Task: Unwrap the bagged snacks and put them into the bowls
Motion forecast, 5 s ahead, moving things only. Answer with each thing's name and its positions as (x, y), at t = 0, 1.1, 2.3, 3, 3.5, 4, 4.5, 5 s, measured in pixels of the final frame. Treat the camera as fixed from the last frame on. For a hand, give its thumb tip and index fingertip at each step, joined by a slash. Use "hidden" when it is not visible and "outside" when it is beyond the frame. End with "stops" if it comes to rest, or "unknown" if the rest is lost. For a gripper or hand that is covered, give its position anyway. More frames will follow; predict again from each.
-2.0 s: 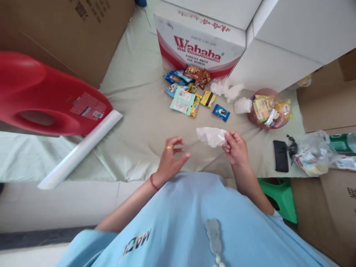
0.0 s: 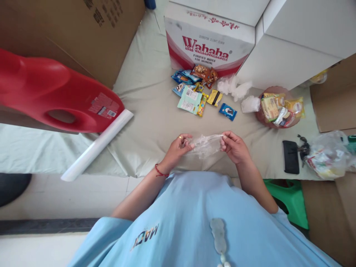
clear plastic wrap sheet: (206, 145) (211, 144) (213, 147) (200, 141) (200, 147) stops
light blue snack packet: (179, 89) (179, 89) (179, 89) (179, 89) (179, 89) (224, 92) (201, 137) (219, 144)
left hand: (194, 143)/(191, 139) (184, 133)/(188, 137) (192, 150)/(193, 134) (187, 150)/(187, 132) (185, 146)/(188, 133) (185, 145)/(188, 133) (186, 148)/(187, 133) (185, 156)/(184, 133)
right hand: (223, 137)/(223, 137) (232, 130)/(233, 134) (240, 144)/(239, 145) (218, 122)/(214, 122) (192, 84)/(192, 87) (233, 95)/(234, 98) (208, 132)/(208, 127) (224, 150)/(218, 138)

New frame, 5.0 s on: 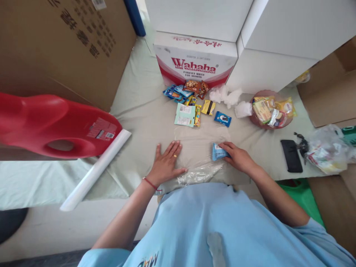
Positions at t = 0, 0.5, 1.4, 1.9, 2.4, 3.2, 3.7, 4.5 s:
clear plastic wrap sheet: (200, 159) (200, 159) (207, 158) (201, 143) (200, 142) (194, 142) (200, 148) (216, 147)
light blue snack packet: (220, 151) (201, 149) (204, 149) (204, 149) (199, 146) (206, 148) (203, 147) (208, 145)
left hand: (187, 167)/(183, 145) (184, 171)/(180, 145) (177, 159)/(180, 161) (177, 146)/(175, 147) (190, 159)/(196, 151) (199, 155)/(205, 147) (169, 132)/(172, 132) (201, 149)/(204, 147)
right hand: (225, 156)/(218, 145) (210, 153)/(201, 142) (230, 160)/(224, 158) (222, 138)/(219, 136) (201, 150)/(196, 147) (205, 139)/(204, 139) (204, 154)/(193, 149) (210, 162)/(200, 153)

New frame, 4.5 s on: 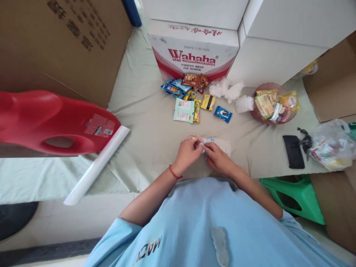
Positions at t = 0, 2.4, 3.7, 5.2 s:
clear plastic wrap sheet: (214, 144) hidden (270, 91) (270, 91)
light blue snack packet: (206, 142) hidden (270, 91) (270, 91)
bunch of crumpled plastic wrap: (229, 90) (229, 90) (220, 88) (236, 100)
left hand: (199, 146)/(203, 143) (171, 168)/(174, 165) (170, 169)/(174, 166) (184, 149)/(180, 150)

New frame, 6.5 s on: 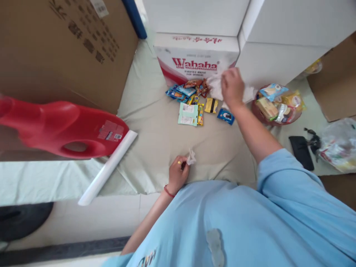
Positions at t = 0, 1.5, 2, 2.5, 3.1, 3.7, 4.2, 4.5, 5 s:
clear plastic wrap sheet: (191, 157) (205, 147) (202, 148) (198, 148) (198, 148) (194, 151) (202, 151) (214, 134) (231, 134)
bunch of crumpled plastic wrap: (218, 86) (233, 95) stops
left hand: (189, 162)/(190, 163) (200, 154)/(199, 156) (191, 157)/(186, 149) (193, 154)/(189, 153) (182, 151)/(179, 151) (169, 142)/(169, 147) (175, 142)/(169, 139) (194, 155)/(196, 152) (220, 142)/(224, 129)
right hand: (225, 78)/(221, 79) (209, 153)/(210, 142) (212, 152)/(213, 150) (207, 157)/(208, 147) (225, 151)/(224, 150) (218, 143)/(218, 146) (222, 144)/(225, 149) (224, 144)/(225, 149) (221, 150)/(222, 155)

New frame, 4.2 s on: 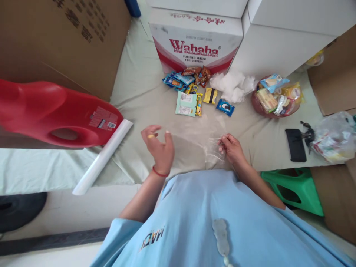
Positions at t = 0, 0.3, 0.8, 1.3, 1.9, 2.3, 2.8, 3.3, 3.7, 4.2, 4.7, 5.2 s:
clear plastic wrap sheet: (200, 141) (213, 125) (231, 124) (222, 128) (194, 138) (199, 140) (201, 145) (199, 149) stops
brown snack packet: (191, 71) (191, 71) (191, 71) (191, 71) (191, 71) (191, 71) (191, 71) (191, 71) (191, 71) (190, 71) (203, 75) (201, 137)
left hand: (172, 132)/(166, 129) (192, 146)/(194, 142) (218, 133)/(223, 120) (201, 110)/(199, 113) (162, 148)/(156, 145) (177, 139)/(178, 131) (185, 147)/(183, 133) (187, 148)/(183, 132) (185, 147)/(182, 131) stops
right hand: (221, 136)/(223, 140) (222, 136)/(223, 140) (219, 141)/(220, 146) (222, 147)/(222, 151) (217, 138)/(220, 142) (221, 138)/(223, 140) (223, 150)/(224, 149) (211, 151)/(206, 139) (222, 127)/(218, 126) (183, 80)/(184, 80) (206, 76)/(205, 80) (207, 144)/(202, 133)

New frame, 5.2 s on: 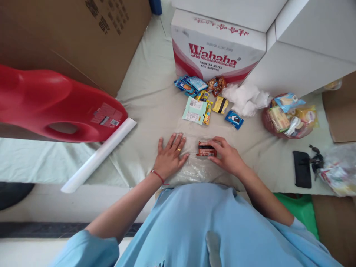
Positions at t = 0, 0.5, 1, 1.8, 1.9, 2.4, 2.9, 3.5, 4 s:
clear plastic wrap sheet: (200, 163) (200, 163) (200, 163) (200, 163) (200, 163) (200, 163) (200, 163) (204, 155) (195, 147)
brown snack packet: (206, 149) (202, 149) (205, 155) (205, 155) (205, 155) (200, 156) (207, 158) stops
brown snack packet: (213, 84) (213, 84) (212, 85) (206, 150) (206, 150) (201, 149) (208, 152) stops
right hand: (210, 156)/(207, 143) (205, 156)/(199, 145) (216, 83)/(219, 86) (220, 154)/(211, 153) (215, 157)/(208, 150) (205, 156)/(199, 145) (216, 176)/(211, 164) (228, 164)/(223, 164) (214, 149)/(208, 146)

